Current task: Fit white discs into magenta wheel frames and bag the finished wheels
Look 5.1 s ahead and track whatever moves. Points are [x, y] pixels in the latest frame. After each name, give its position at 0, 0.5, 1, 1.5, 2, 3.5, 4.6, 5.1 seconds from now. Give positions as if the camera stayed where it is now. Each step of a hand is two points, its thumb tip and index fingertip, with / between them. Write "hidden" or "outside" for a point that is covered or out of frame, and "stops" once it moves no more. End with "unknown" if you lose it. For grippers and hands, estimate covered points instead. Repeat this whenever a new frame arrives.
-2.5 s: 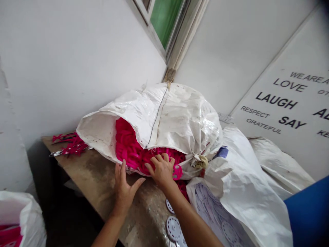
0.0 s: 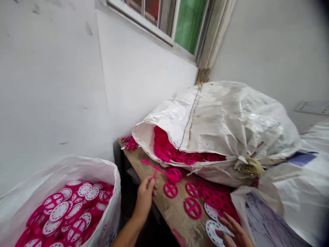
magenta plastic sprue: [154, 169] [118, 133] [129, 137] hidden hidden hidden hidden hidden
left hand: [156, 180]/[156, 180] [130, 136]/[130, 137] [134, 135]/[128, 133] [172, 176]/[159, 163] [173, 176]/[158, 163] [186, 191]/[180, 172] [173, 176]/[161, 161] [176, 177]/[165, 161]

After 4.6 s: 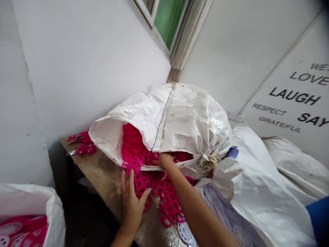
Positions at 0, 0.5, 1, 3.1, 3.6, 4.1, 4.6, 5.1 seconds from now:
bunch of magenta wheel frames: [162, 193] [161, 189] [166, 198] [177, 206] stops
left hand: [147, 184]/[132, 170] [150, 185]/[137, 169] [159, 194]/[153, 174] unknown
right hand: [152, 162]/[158, 150] [161, 170]/[153, 162] [178, 203]/[171, 187] unknown

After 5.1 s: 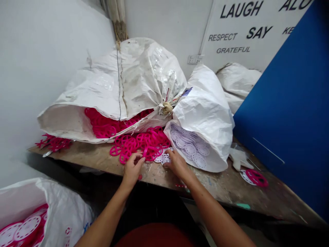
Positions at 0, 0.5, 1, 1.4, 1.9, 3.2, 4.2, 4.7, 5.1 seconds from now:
magenta wheel frame: [146, 155] [145, 162] [154, 168] [158, 171] [23, 199] hidden hidden hidden hidden
white perforated disc: [166, 159] [170, 162] [157, 174] [158, 171] [24, 199] hidden hidden hidden hidden
magenta wheel frame: hidden hidden hidden hidden hidden [151, 171] outside hidden hidden
white perforated disc: hidden hidden hidden [172, 156] [172, 156] [153, 169] outside hidden hidden
magenta wheel frame: hidden hidden hidden hidden hidden hidden hidden [132, 155] [137, 162]
left hand: [145, 157]/[144, 157] [142, 164]/[141, 162] [153, 170]/[156, 164] [159, 176]/[157, 167] [73, 188]/[73, 167] [147, 166]/[150, 162] [61, 194]/[61, 176] [133, 159]/[135, 160] [135, 164]/[134, 165]
right hand: [166, 164]/[165, 153] [168, 160]/[170, 156] [162, 170]/[156, 165] [164, 171]/[161, 163] [173, 155]/[171, 153] [156, 165]/[154, 162] [167, 151]/[165, 150] [165, 153]/[164, 146] [163, 151]/[164, 148]

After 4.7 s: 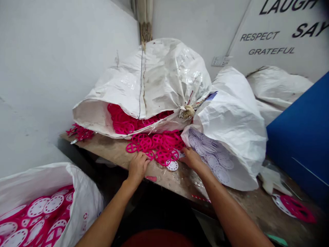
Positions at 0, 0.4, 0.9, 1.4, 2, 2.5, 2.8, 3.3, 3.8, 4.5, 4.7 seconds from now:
magenta wheel frame: [149, 156] [155, 164] [162, 170] [168, 174] [172, 180] hidden hidden hidden hidden hidden hidden
white perforated disc: [180, 154] [181, 156] [181, 154] [171, 174] [172, 181] hidden hidden hidden hidden hidden hidden
magenta wheel frame: hidden hidden hidden hidden hidden hidden [163, 161] [168, 164] [170, 172] [58, 199] hidden
white perforated disc: hidden hidden hidden hidden hidden hidden [223, 174] [196, 163] [172, 179] [57, 201] hidden
left hand: [149, 159]/[151, 161] [153, 166]/[151, 166] [158, 170]/[158, 167] [165, 173]/[166, 167] [172, 184]/[168, 174] [89, 186]/[87, 168] [163, 161]/[165, 158] [164, 164]/[163, 163] [169, 175]/[171, 168] [81, 191]/[95, 172] [159, 172]/[159, 163]
right hand: [181, 159]/[181, 151] [179, 156]/[180, 153] [181, 160]/[183, 149] [176, 174]/[172, 169] [176, 182]/[174, 173] [216, 173]/[216, 166] [221, 176]/[222, 168] [203, 165]/[201, 157] [178, 172]/[173, 169] [213, 169]/[212, 166] [225, 178]/[227, 171]

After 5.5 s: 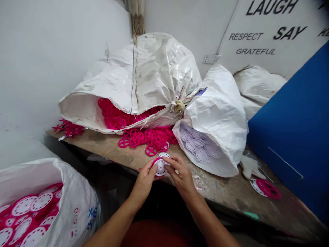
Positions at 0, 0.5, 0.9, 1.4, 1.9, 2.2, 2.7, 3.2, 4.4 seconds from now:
magenta wheel frame: [158, 167] [160, 169] [86, 168] hidden hidden hidden hidden hidden hidden
white perforated disc: [161, 166] [160, 170] [88, 170] hidden hidden hidden hidden hidden hidden
magenta wheel frame: [151, 150] [151, 150] [151, 150] [150, 151] [159, 160] [157, 158] [159, 165] hidden hidden
white perforated disc: hidden hidden hidden [200, 158] [163, 157] [160, 161] [159, 166] hidden hidden
left hand: [158, 165]/[161, 159] [161, 173]/[160, 165] [117, 174]/[115, 164] [151, 150]/[150, 143] [157, 158]/[157, 155] [156, 159]/[158, 154] [159, 168]/[158, 161] [113, 162]/[106, 151] [162, 166]/[160, 165]
right hand: [168, 165]/[163, 158] [166, 168]/[163, 162] [182, 161]/[179, 156] [200, 158]/[202, 154] [165, 158]/[164, 151] [165, 159]/[162, 152] [161, 169]/[161, 159] [200, 144]/[198, 141] [195, 160]/[196, 150]

